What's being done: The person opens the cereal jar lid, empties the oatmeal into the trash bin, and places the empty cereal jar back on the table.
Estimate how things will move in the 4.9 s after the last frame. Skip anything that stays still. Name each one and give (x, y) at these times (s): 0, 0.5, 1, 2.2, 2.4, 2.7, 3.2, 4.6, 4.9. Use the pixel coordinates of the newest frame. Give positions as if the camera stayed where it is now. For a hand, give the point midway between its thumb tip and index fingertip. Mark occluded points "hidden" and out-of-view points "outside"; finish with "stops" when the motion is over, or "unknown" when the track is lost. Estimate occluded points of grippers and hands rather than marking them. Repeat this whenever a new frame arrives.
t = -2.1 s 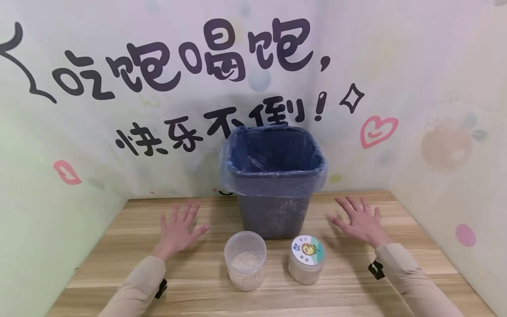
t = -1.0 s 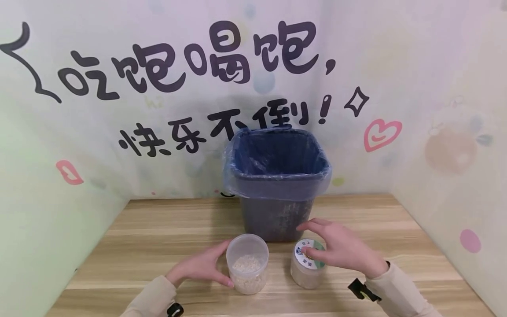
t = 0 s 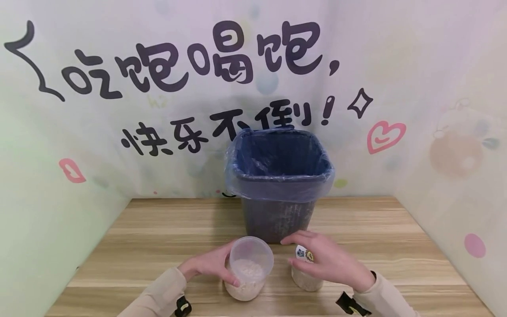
translucent round jar lid: (252, 258) (258, 266) (260, 266) (262, 271) (261, 274) (260, 274) (262, 267) (261, 255) (257, 260)
left hand: (245, 262) (249, 268) (251, 267) (255, 269) (253, 271) (252, 273) (253, 266) (252, 256) (246, 258)
right hand: (285, 252) (271, 254) (256, 256) (253, 279) (254, 286) (256, 289) (256, 267) (250, 260) (248, 270)

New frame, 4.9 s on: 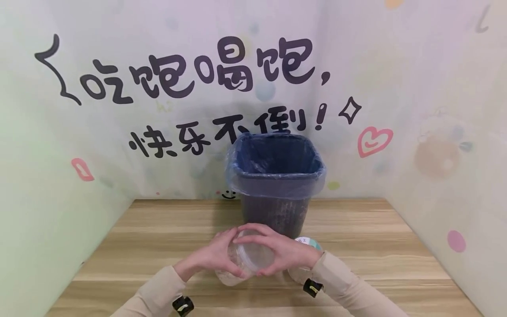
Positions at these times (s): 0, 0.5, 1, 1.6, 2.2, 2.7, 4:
clear plastic cereal jar: (239, 260) (221, 251) (210, 240) (210, 235) (211, 233) (209, 237) (209, 244)
translucent round jar lid: (256, 250) (258, 249) (250, 260) (257, 269) stops
left hand: (245, 250) (223, 242) (211, 234) (211, 228) (212, 226) (210, 231) (208, 236)
right hand: (247, 260) (248, 255) (241, 259) (247, 272) (269, 231) (302, 186) (312, 156)

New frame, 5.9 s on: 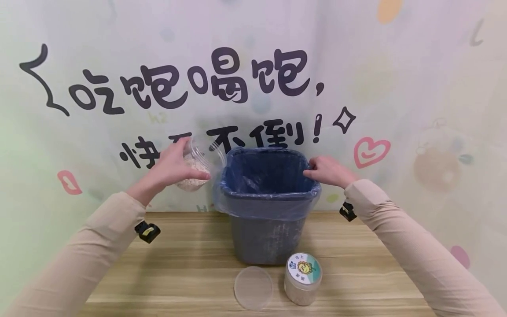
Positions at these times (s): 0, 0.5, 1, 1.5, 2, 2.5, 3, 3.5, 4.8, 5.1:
clear plastic cereal jar: (200, 165) (206, 153) (211, 153) (208, 155) (209, 154) (216, 154) (211, 152) (216, 150) (221, 148) (222, 149)
left hand: (200, 157) (210, 147) (219, 150) (217, 155) (219, 156) (225, 155) (219, 153) (226, 151) stops

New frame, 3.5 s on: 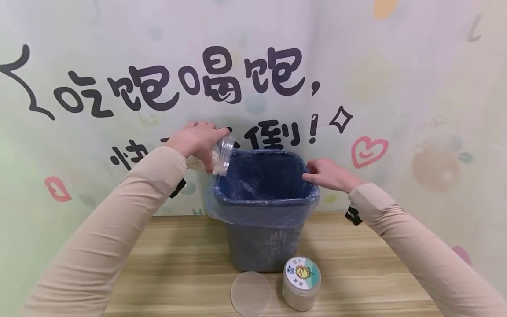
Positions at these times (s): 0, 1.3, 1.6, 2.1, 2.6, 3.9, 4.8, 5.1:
clear plastic cereal jar: (209, 152) (214, 151) (215, 151) (214, 151) (215, 151) (216, 150) stops

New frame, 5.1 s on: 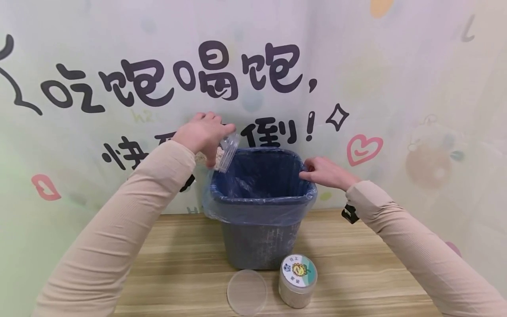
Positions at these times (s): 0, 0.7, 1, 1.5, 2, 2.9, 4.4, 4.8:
left hand: (221, 149) (221, 148) (221, 148) (224, 149) (223, 151) (224, 152) (229, 154) (230, 155)

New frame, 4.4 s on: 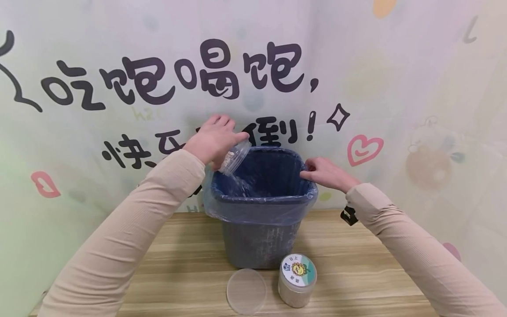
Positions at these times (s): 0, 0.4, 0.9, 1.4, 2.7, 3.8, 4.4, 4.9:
left hand: (229, 153) (230, 154) (231, 156) (231, 155) (235, 145) (238, 144) (240, 145) (245, 147)

